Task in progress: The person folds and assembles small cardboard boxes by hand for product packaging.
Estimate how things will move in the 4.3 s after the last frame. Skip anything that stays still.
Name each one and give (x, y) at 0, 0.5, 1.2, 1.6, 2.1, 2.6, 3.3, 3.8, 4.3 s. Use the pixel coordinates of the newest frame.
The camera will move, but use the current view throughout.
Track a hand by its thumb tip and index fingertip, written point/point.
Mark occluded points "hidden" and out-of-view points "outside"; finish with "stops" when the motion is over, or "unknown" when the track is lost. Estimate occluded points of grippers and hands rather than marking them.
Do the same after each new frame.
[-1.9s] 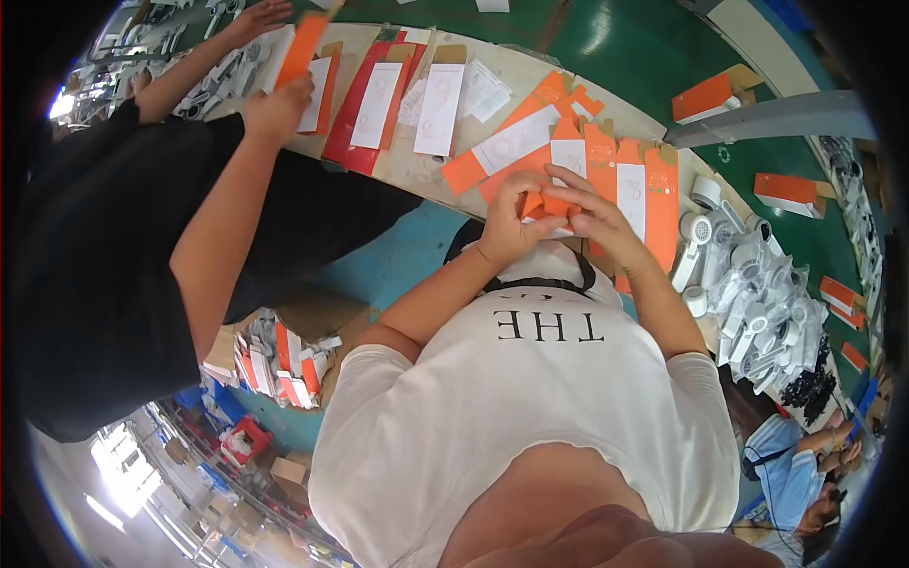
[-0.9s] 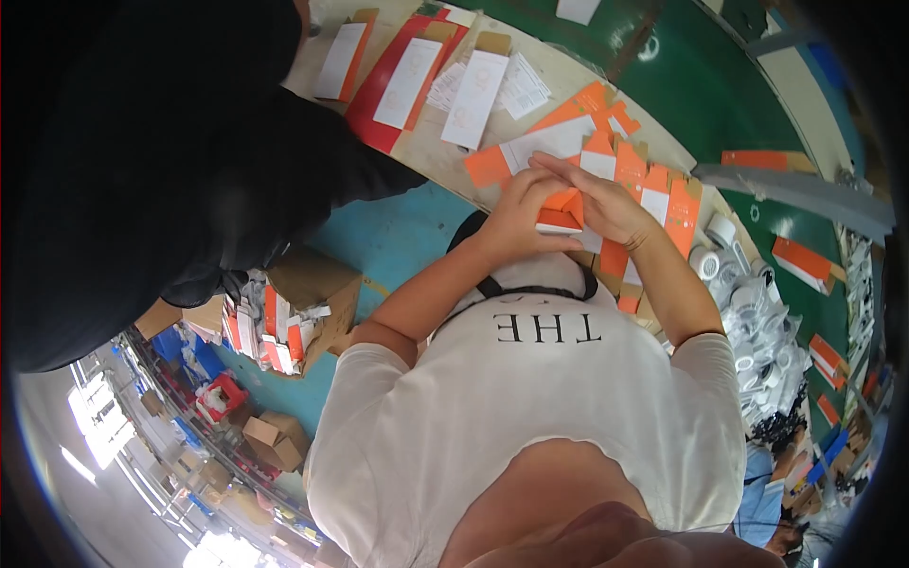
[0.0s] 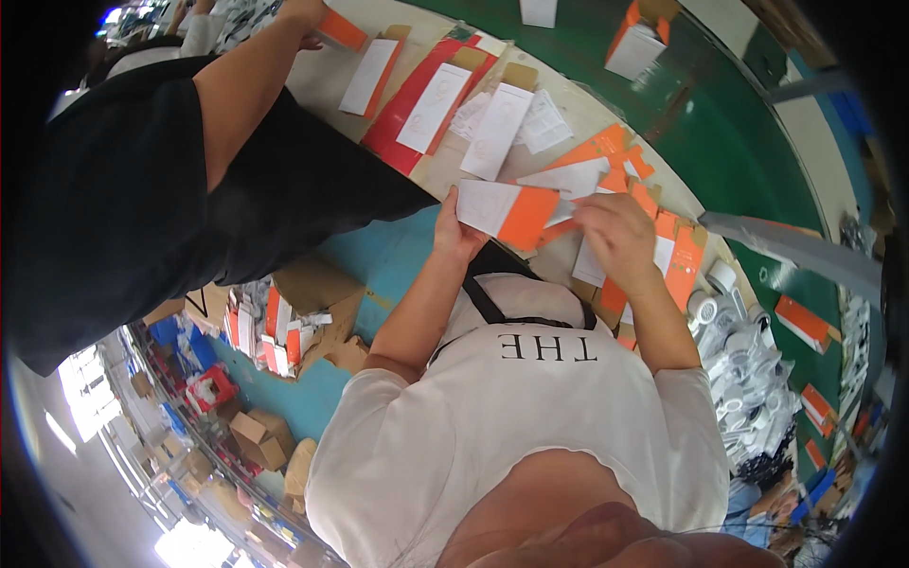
orange and white cardboard box: (504, 213) (565, 223) (451, 60) stops
orange and white cardboard box: (592, 261) (592, 261) (592, 261) (642, 240) (650, 278) (615, 273) (594, 273) (597, 278) (550, 236)
left hand: (453, 186)/(479, 181) (523, 249)/(476, 196) (524, 161)/(511, 137) (608, 251)/(615, 230) (614, 271)/(627, 245) (596, 265)/(596, 207) (592, 281)/(582, 252) (595, 297)/(591, 259) (560, 264)/(549, 206)
right hand: (581, 223)/(580, 211) (604, 223)/(603, 216) (579, 282)/(620, 253) (620, 279)/(647, 254) (661, 267)/(663, 242) (615, 286)/(619, 230) (605, 275)/(595, 250) (587, 268)/(593, 222) (591, 184)/(562, 168)

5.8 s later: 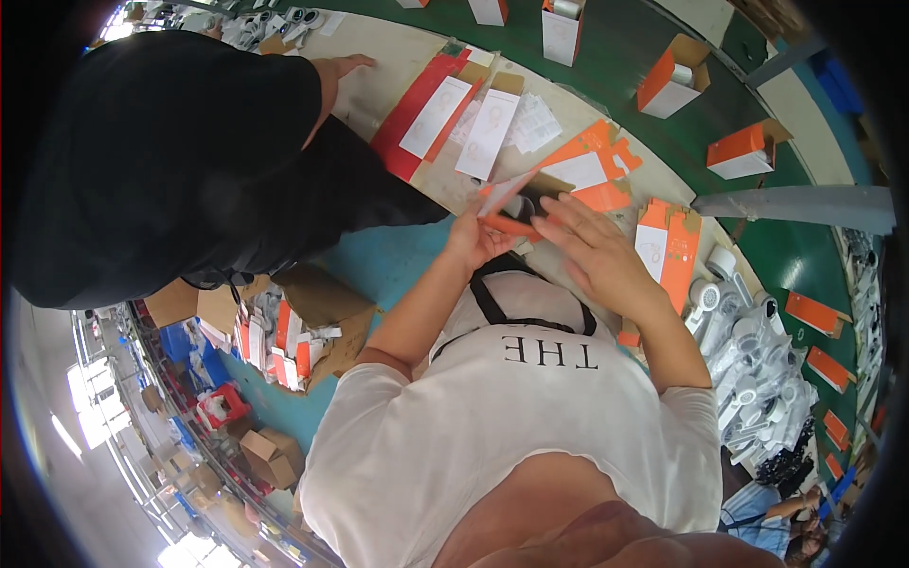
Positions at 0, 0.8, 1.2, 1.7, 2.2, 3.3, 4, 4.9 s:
orange and white cardboard box: (518, 203) (435, 90) (403, 81) stops
orange and white cardboard box: (663, 256) (668, 258) (663, 276) (661, 286) (659, 279) (587, 257) (589, 257) (472, 205)
left hand: (480, 188)/(512, 200) (431, 121)/(401, 98) (629, 251)/(635, 225) (616, 250)/(617, 249) (652, 261)/(660, 223) (585, 265)/(576, 245) (593, 284)/(579, 245) (429, 187)/(456, 184)
right hand: (565, 247)/(551, 216) (629, 277)/(658, 255) (664, 305)/(679, 288) (633, 283)/(650, 259) (683, 288)/(696, 265) (599, 247)/(587, 216) (583, 250)/(575, 215) (545, 136)/(541, 119)

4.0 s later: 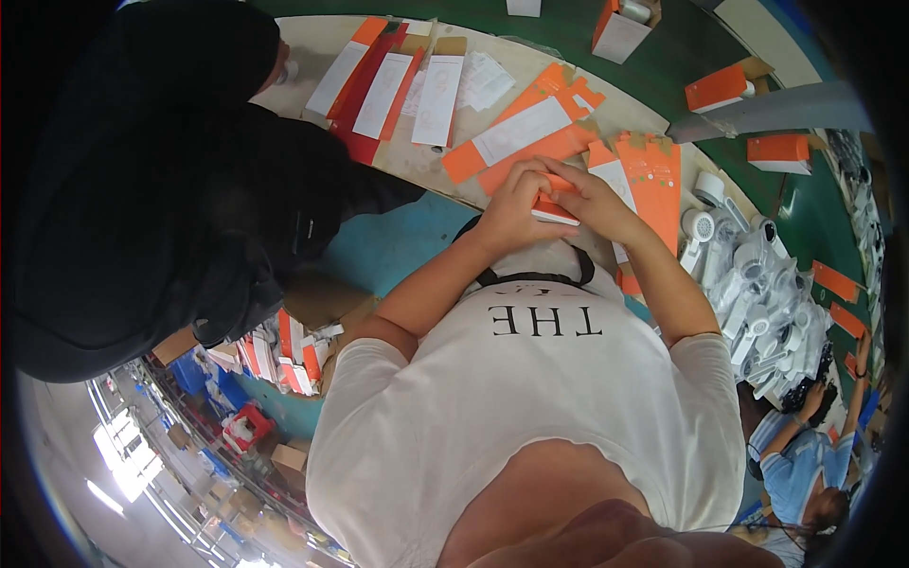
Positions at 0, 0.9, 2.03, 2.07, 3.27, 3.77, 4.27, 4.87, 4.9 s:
orange and white cardboard box: (557, 202) (430, 174) (473, 181) (475, 179) (372, 65) (372, 65) hidden hidden hidden
orange and white cardboard box: (636, 185) (636, 185) (636, 185) (636, 185) (625, 216) (601, 191) (538, 195) (555, 202) (554, 202)
left hand: (572, 230)/(549, 192) (389, 167)/(416, 157) (425, 176)/(450, 168) (426, 177)/(451, 172) (606, 185)/(612, 149) (583, 209)/(595, 154) (541, 206)/(522, 174) (567, 220)/(545, 191) (569, 224)/(550, 196)
right hand: (555, 197)/(540, 162) (498, 92)/(491, 76) (520, 198)/(495, 179) (521, 200)/(496, 182) (656, 243)/(669, 221) (615, 205)/(625, 158) (569, 186)/(556, 148) (568, 200)/(553, 177) (565, 199)/(549, 173)

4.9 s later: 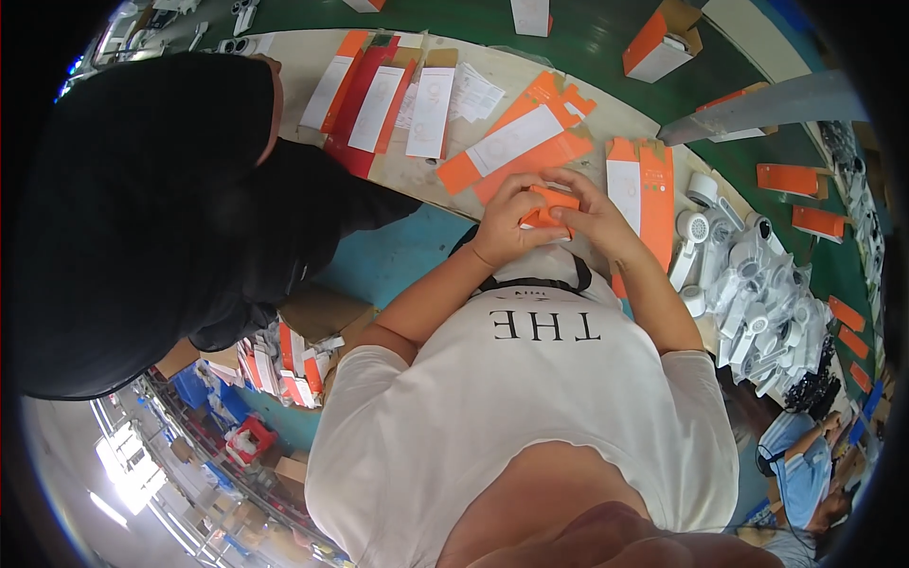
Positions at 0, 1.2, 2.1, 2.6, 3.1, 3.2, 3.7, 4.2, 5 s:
orange and white cardboard box: (548, 210) (438, 198) (507, 192) (539, 168) (344, 82) (333, 89) stops
orange and white cardboard box: (639, 199) (639, 199) (639, 199) (639, 199) (639, 199) (647, 201) (644, 225) (616, 207) (538, 211)
left hand: (564, 231)/(544, 204) (350, 168)/(377, 152) (446, 169)/(471, 156) (508, 229)/(510, 176) (375, 106)/(330, 94) (426, 108)/(395, 86) (575, 196)/(579, 174) (584, 229)/(600, 197) (546, 219)/(535, 199)
right hand: (559, 207)/(543, 181) (495, 106)/(487, 90) (531, 193)/(523, 178) (573, 169)/(575, 158) (612, 217)/(637, 188) (615, 223)/(636, 195) (652, 247)/(657, 224) (619, 205)/(624, 177) (563, 195)/(558, 158)

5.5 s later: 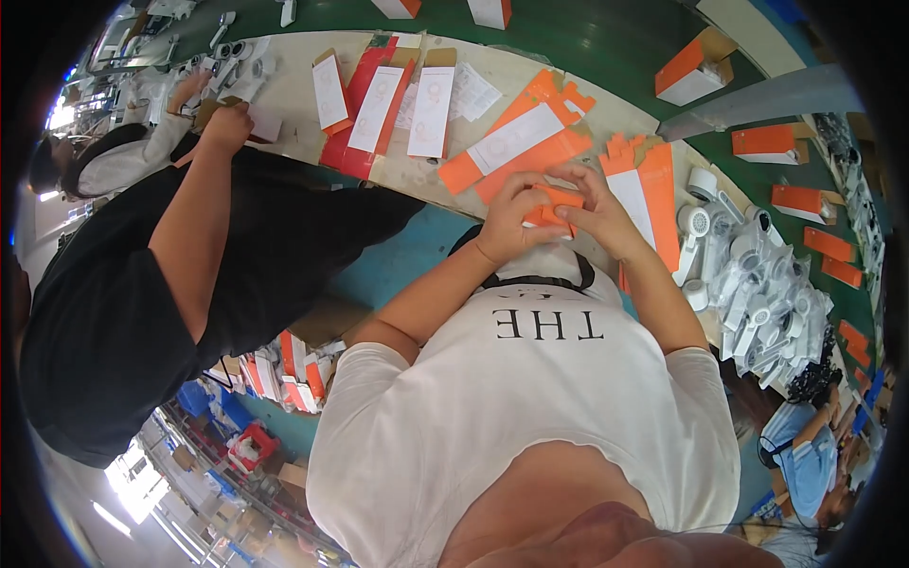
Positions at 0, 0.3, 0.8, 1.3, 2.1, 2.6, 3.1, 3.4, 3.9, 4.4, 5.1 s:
orange and white cardboard box: (552, 209) (566, 215) (524, 178) (430, 197) (481, 180) (502, 187) (432, 130) (371, 83) (357, 88) stops
orange and white cardboard box: (642, 199) (642, 199) (642, 199) (642, 199) (642, 199) (642, 199) (642, 199) (647, 217) (615, 225) (564, 205) (557, 180)
left hand: (562, 231)/(544, 204) (577, 240)/(559, 208) (542, 214)/(522, 169) (364, 183)/(388, 167) (433, 173)/(455, 165) (454, 191)/(473, 195) (431, 172)/(392, 132) (346, 92)/(320, 74) (609, 209)/(614, 176) (561, 187)/(545, 145) (527, 163)/(536, 156)
right hand: (564, 200)/(550, 173) (561, 212)/(547, 178) (565, 150)/(537, 137) (489, 109)/(485, 107) (542, 211)/(517, 191) (531, 214)/(526, 176) (529, 174)/(538, 138) (615, 218)/(634, 193) (640, 225)/(644, 203) (585, 209)/(593, 181) (546, 228)/(548, 177)

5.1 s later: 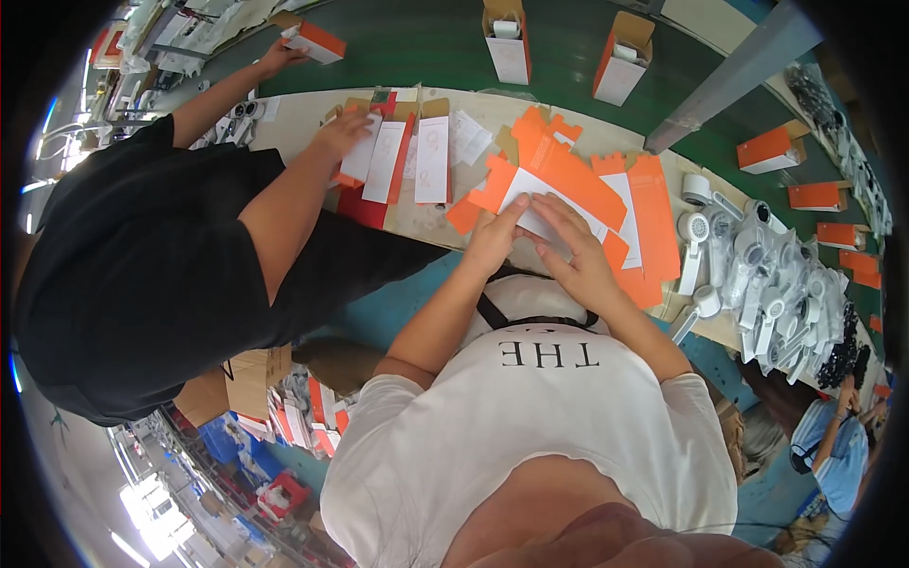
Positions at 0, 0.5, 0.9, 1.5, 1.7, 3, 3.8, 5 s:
orange and white cardboard box: (547, 206) (562, 220) (570, 225) (539, 221) (539, 229) (550, 231) stops
left hand: (520, 196)/(529, 188) (564, 256)/(560, 196) (552, 242)/(551, 196) (544, 241)/(532, 218) (537, 234)/(532, 223) (554, 234)/(539, 214) (565, 251)/(543, 226) (571, 260)/(548, 221)
right hand: (544, 252)/(539, 205) (568, 217)/(580, 180) (587, 240)/(586, 189) (578, 204)/(558, 172) (553, 222)/(545, 182) (563, 230)/(551, 201) (568, 232)/(550, 205) (563, 231)/(539, 203)

